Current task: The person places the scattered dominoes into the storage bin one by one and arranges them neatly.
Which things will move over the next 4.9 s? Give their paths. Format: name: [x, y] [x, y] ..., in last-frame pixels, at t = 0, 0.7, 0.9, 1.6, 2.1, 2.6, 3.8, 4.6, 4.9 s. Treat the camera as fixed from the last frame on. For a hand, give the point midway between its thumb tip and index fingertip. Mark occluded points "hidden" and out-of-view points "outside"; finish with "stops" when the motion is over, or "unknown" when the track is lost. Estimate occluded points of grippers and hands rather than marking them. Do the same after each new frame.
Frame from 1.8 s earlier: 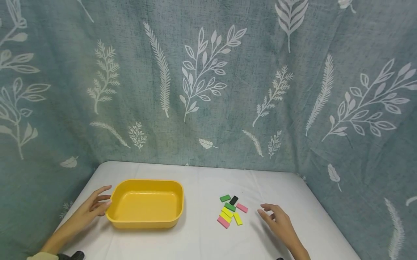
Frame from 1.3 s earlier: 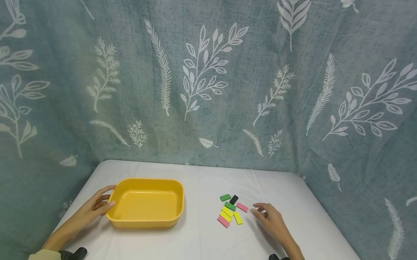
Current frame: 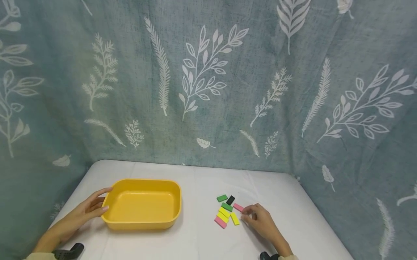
pink domino: [239, 207] [239, 208] [238, 210] [237, 209] [237, 209] [238, 209] [234, 198] [219, 191] [212, 189]
right hand: [245, 211] [247, 209] [247, 211] [242, 206] [240, 206] [243, 207] [238, 198] [223, 191] [217, 189]

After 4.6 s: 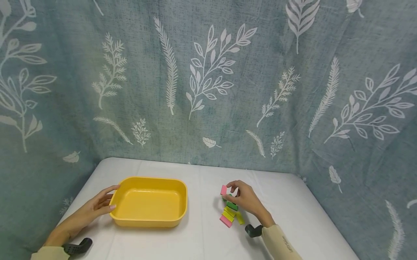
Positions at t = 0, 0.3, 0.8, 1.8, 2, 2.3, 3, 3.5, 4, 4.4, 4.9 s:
pink domino: [224, 190] [218, 188] [206, 187] [180, 182] [175, 181] [168, 183] [153, 184] [148, 184] [139, 188] [135, 192] [131, 195]
right hand: [229, 190] [223, 189] [212, 186] [186, 182] [182, 181] [175, 182] [161, 183] [156, 183] [148, 187] [144, 191] [140, 195]

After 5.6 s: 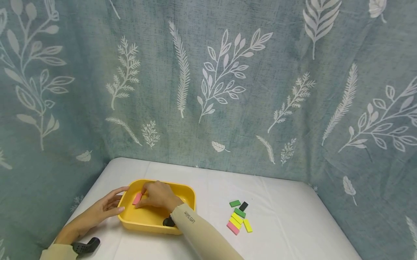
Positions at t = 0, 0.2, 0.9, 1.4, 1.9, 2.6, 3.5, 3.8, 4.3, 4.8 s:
right hand: [147, 198] [147, 197] [168, 189] [186, 185] [204, 186] [235, 193] [257, 212] [257, 217] [256, 221] [252, 222]

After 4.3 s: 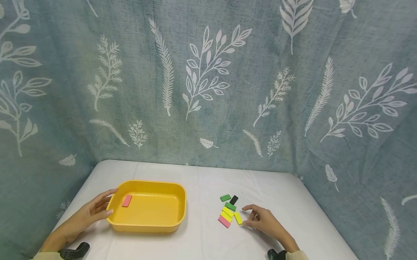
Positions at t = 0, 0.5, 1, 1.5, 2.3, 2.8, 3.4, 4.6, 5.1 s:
yellow domino: [238, 218] [238, 218] [239, 218] [239, 216] [238, 211] [234, 207] [228, 203] [212, 194] [204, 191]
right hand: [245, 213] [242, 214] [242, 215] [243, 214] [242, 209] [238, 206] [232, 202] [217, 193] [210, 191]

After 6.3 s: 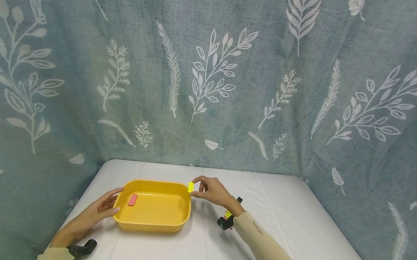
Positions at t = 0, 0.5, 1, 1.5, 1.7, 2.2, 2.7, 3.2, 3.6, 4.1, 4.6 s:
yellow domino: [191, 187] [181, 188] [173, 183] [167, 182] [164, 181] [157, 182] [155, 180] [147, 185] [142, 193] [139, 197] [139, 199]
right hand: [196, 186] [187, 187] [179, 182] [174, 181] [171, 181] [165, 181] [162, 179] [156, 184] [151, 192] [147, 197] [147, 198]

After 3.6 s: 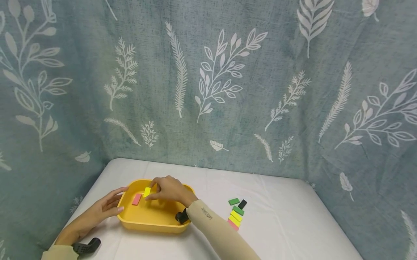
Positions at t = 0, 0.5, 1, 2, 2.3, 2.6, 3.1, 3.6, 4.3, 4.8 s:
yellow domino: [147, 192] [143, 196] [143, 198] stops
right hand: [155, 191] [151, 197] [151, 197] [153, 197] [160, 191] [168, 187] [184, 182] [205, 183] [229, 194] [241, 201]

